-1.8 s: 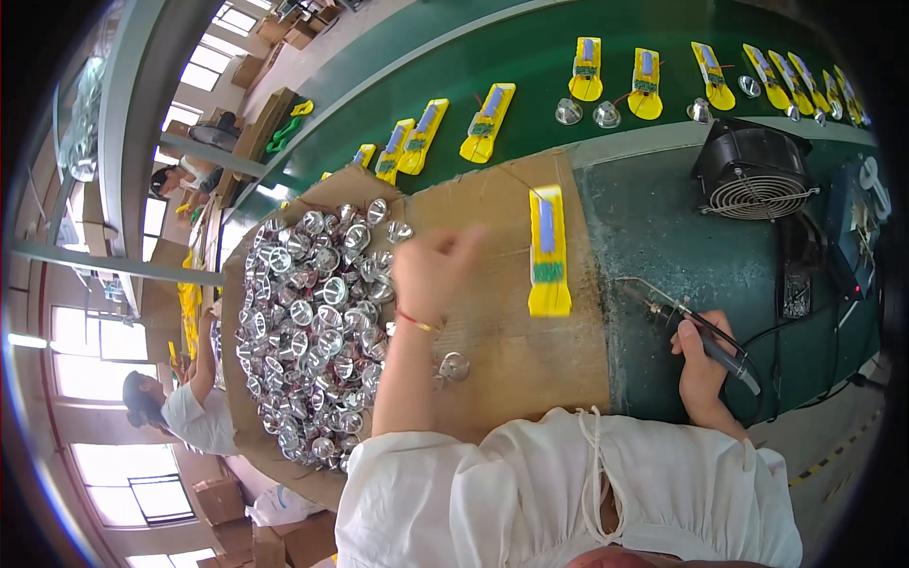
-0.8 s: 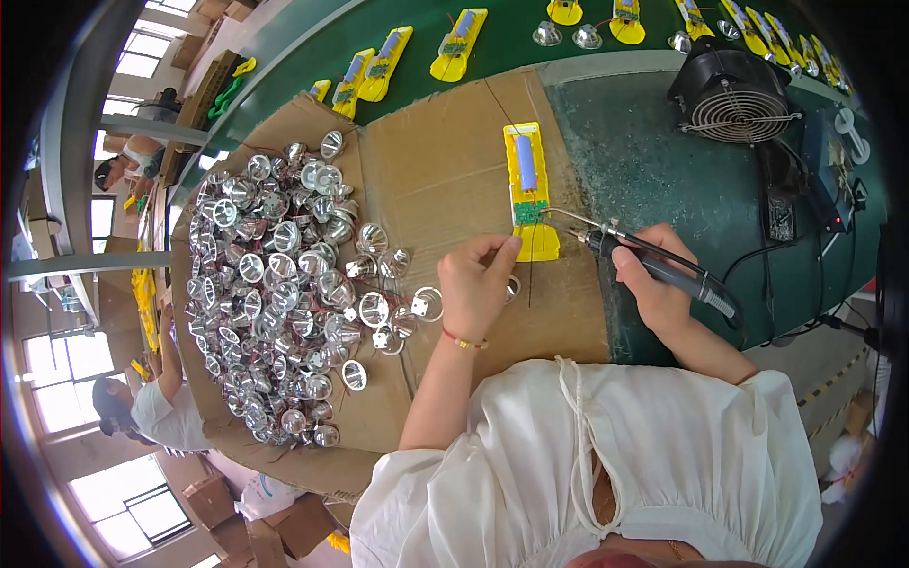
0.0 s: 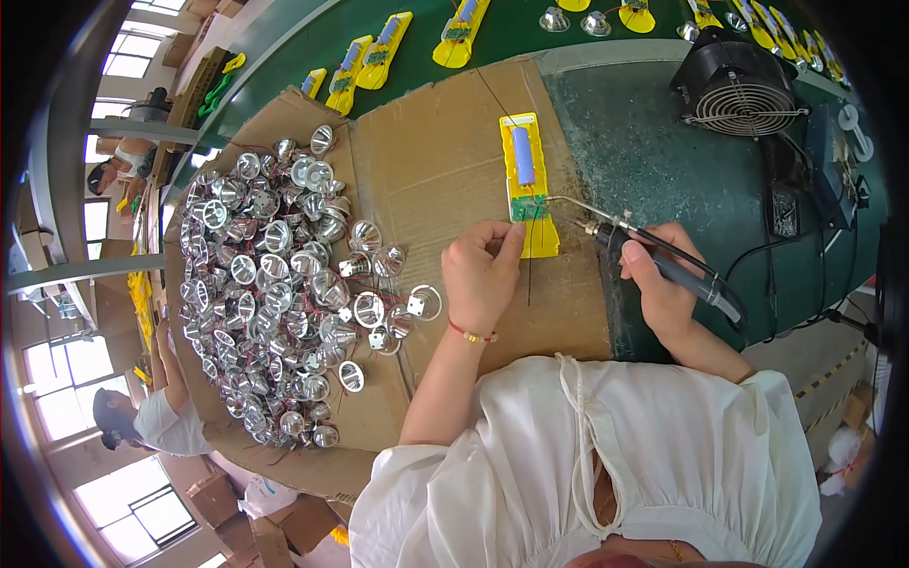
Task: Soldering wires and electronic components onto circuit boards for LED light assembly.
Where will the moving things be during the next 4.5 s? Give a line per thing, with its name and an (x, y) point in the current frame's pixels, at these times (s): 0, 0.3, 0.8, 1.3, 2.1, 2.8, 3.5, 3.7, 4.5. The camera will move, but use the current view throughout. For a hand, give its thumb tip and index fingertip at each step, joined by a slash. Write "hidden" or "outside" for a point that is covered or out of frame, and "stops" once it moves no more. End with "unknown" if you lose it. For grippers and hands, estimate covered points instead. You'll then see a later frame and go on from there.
soldering iron with solder feeder: (665, 264) (662, 263) (652, 256) (675, 261) (691, 251) (693, 256) (685, 263) (659, 282) (648, 279)
yellow housing with battery and circuit board: (462, 31) (462, 31) (462, 31) (462, 31) (485, 23) (515, 206) stops
silver LED reflector with wires: hidden hidden hidden hidden hidden hidden (444, 260) (506, 318) (519, 304)
left hand: (517, 225)/(513, 233) (518, 226)/(513, 234) (516, 226)/(513, 232) (511, 225)/(506, 234) (495, 61)/(465, 53) (377, 255)/(347, 243) (422, 223)/(417, 213) (504, 257)/(502, 259) (521, 252)/(512, 258)
right hand: (623, 244)/(634, 243) (622, 246)/(632, 242) (608, 237)/(618, 238) (641, 239)/(646, 238) (653, 222)/(660, 224) (651, 227)/(658, 227) (646, 239)/(652, 239) (619, 264)/(629, 261) (608, 264)/(619, 264)

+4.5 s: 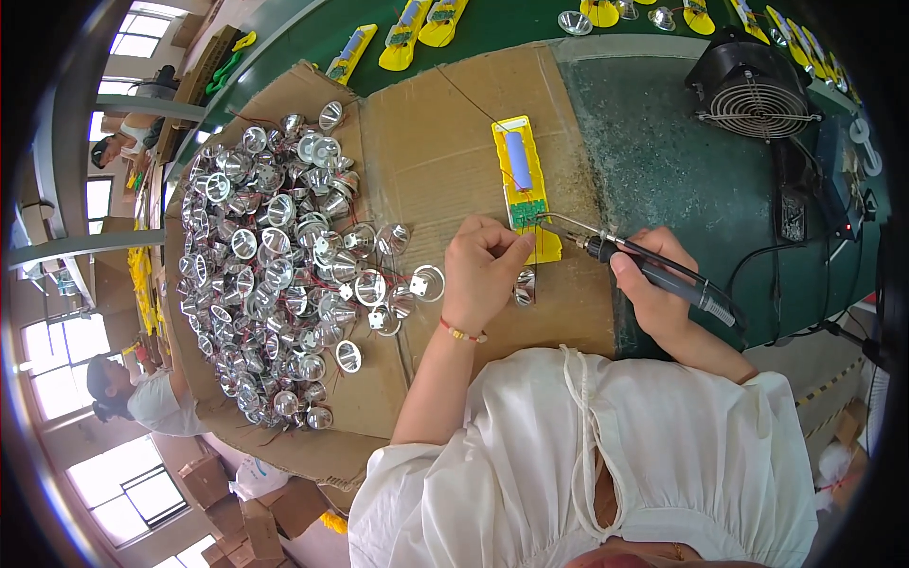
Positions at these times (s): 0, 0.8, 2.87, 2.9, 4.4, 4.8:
soldering iron with solder feeder: (655, 271) (653, 263) (704, 236) (705, 239) (651, 258) (638, 252)
silver LED reflector with wires: (524, 288) (524, 287) (596, 28) stops
left hand: (527, 238)/(517, 243) (524, 232)/(522, 240) (521, 258)/(480, 249) (496, 260)/(450, 257) (501, 220)/(495, 227) (501, 217)/(495, 227)
right hand: (616, 254)/(626, 254) (611, 247)/(621, 245) (676, 211)/(679, 215) (678, 212)/(680, 216) (607, 241)/(618, 237) (597, 236)/(606, 233)

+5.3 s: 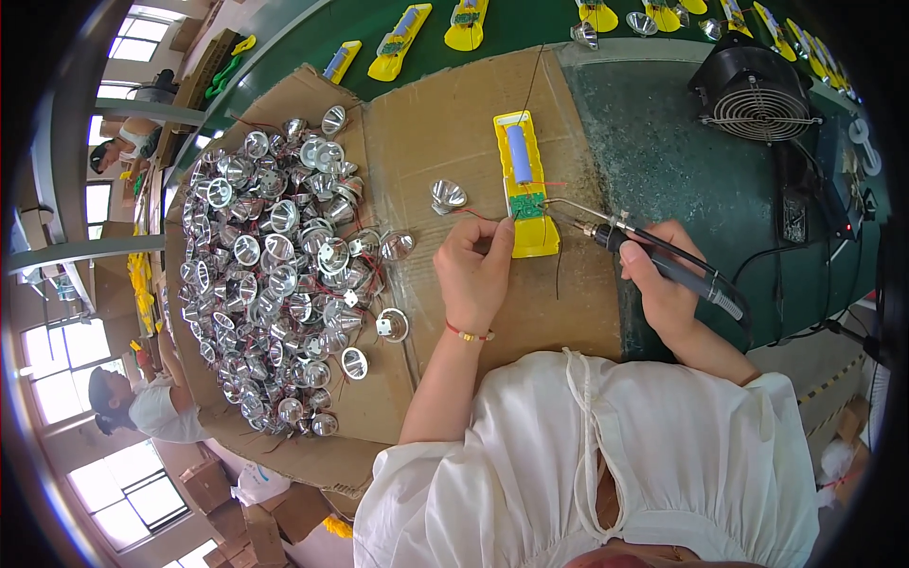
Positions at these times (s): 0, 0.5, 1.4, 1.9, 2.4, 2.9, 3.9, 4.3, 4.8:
soldering iron with solder feeder: (665, 264) (655, 265) (705, 259) (693, 251) (707, 251) (701, 273) (672, 281) (677, 282) (685, 290)
yellow housing with battery and circuit board: (525, 185) (525, 185) (531, 171) outside stops
yellow housing with battery and circuit board: (467, 20) (467, 20) (467, 20) (492, 10) (543, 199) stops
silver LED reflector with wires: hidden hidden (543, 264) (590, 20) stops
silver LED reflector with wires: (447, 196) (447, 196) (447, 196) (447, 196) (447, 196) hidden hidden (505, 263) hidden
left hand: (507, 222)/(502, 232) (520, 225)/(514, 228) (519, 217)/(512, 222) (504, 44)/(486, 23) (411, 215)/(391, 185) (485, 218)/(477, 213) (535, 238)/(525, 248) (538, 248)/(520, 240) (539, 261)/(533, 259)
right hand: (626, 243)/(637, 240) (615, 247)/(626, 246) (674, 235)/(681, 236) (661, 227)/(670, 231) (672, 222)/(677, 225) (666, 247)/(673, 246) (631, 263)/(642, 258) (640, 264)/(649, 258) (646, 272)/(655, 266)

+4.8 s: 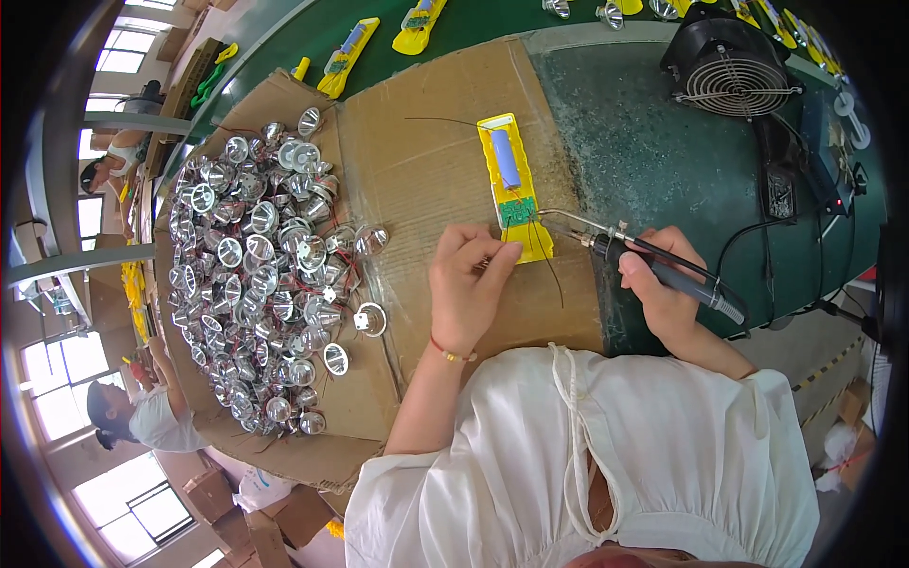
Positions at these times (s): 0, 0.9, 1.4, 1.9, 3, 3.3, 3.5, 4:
soldering iron with solder feeder: (665, 271) (675, 267) (693, 258) (699, 245) (652, 263) (669, 262) (670, 262) (679, 258)
left hand: (512, 249)/(506, 247) (522, 237)/(510, 242) (505, 232)/(498, 238) (487, 244)/(487, 230) (514, 236)/(508, 237) (514, 234)/(507, 237) unknown
right hand: (623, 254)/(633, 248) (633, 243)/(642, 240) (656, 231)/(662, 230) (666, 218)/(669, 218) (610, 251)/(622, 244) (627, 244)/(640, 234) (630, 242)/(641, 233) (641, 234)/(649, 231)

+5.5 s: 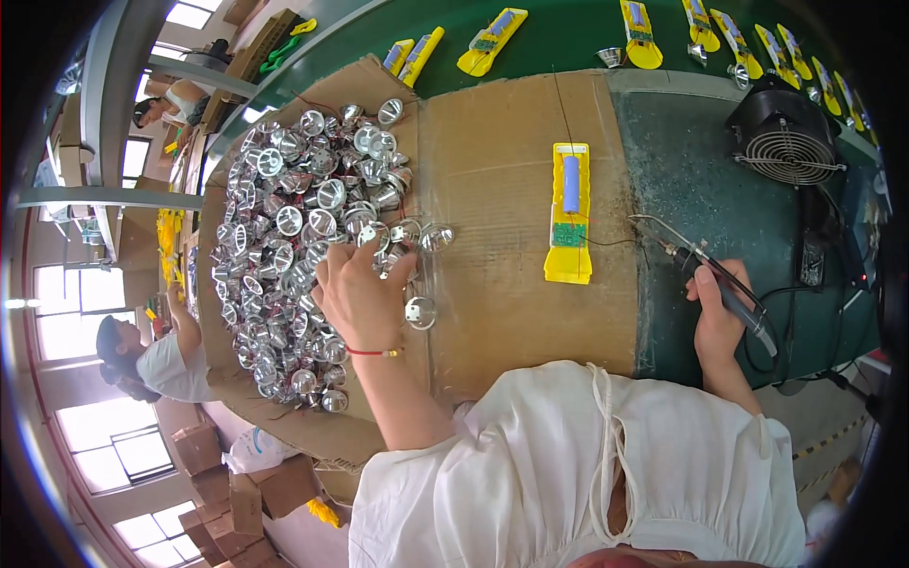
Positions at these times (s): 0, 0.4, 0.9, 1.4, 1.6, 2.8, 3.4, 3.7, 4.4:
soldering iron with solder feeder: (727, 295) (745, 301) (682, 303) (673, 293) (696, 302) (707, 310) (699, 313) (687, 304) (691, 303)
silver LED reflector with wires: hidden hidden hidden hidden hidden (550, 296) (552, 283) (553, 277) (551, 269)
silver LED reflector with wires: hidden hidden hidden hidden hidden (490, 296) (436, 239) stops
left hand: (405, 255)/(382, 243) (408, 217)/(407, 212) (554, 252)/(545, 254) (551, 253)/(544, 256) (553, 251)/(545, 255) (522, 308)/(502, 256) (551, 262)/(549, 252) (563, 262)/(558, 257) (564, 259)/(559, 254)
right hand: (702, 267)/(705, 267) (721, 268)/(724, 266) (648, 285)/(658, 282) (641, 273)/(650, 274) (663, 277)/(670, 276) (673, 285)/(681, 283) (666, 290)/(673, 288) (651, 282)/(661, 282) (654, 279)/(664, 279)

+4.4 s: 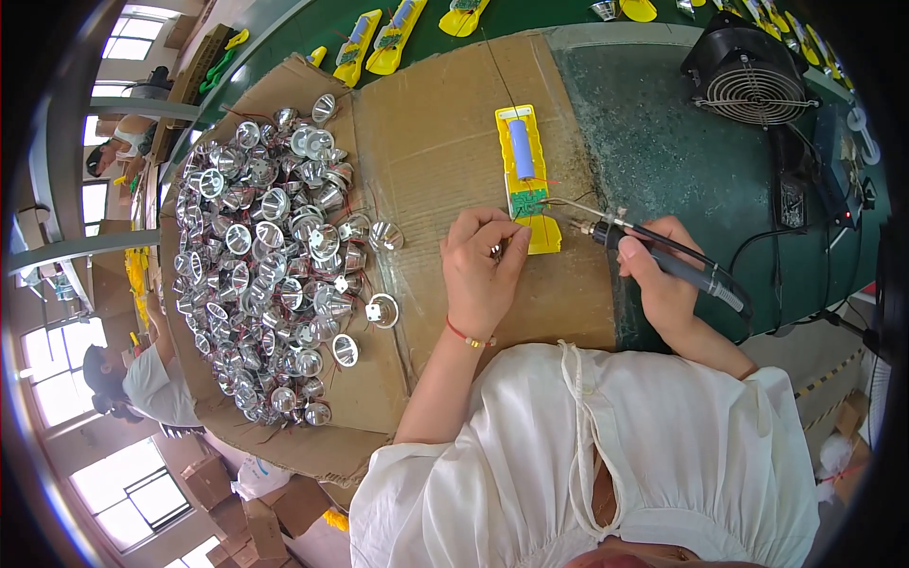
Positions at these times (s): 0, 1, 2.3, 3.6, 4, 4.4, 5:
soldering iron with solder feeder: (668, 261) (720, 247) (702, 252) (677, 250) (682, 257) (677, 255) (673, 252)
yellow housing with battery and circuit board: (527, 179) (569, 110) outside stops
silver LED reflector with wires: (497, 250) (559, 199) (585, 7) stops
silver LED reflector with wires: (386, 236) (386, 236) hidden hidden hidden (492, 241) (499, 233)
left hand: (523, 233)/(517, 229) (529, 157)/(529, 159) (433, 201)/(436, 211) (519, 211)/(515, 216) (524, 232)/(519, 224) (526, 222)/(518, 218) (525, 210)/(519, 212)
right hand: (623, 241)/(634, 239) (688, 214)/(693, 214) (667, 226)/(671, 229) (635, 226)/(646, 225) (640, 233)/(649, 229) (636, 234)/(646, 233) (632, 232)/(642, 230)

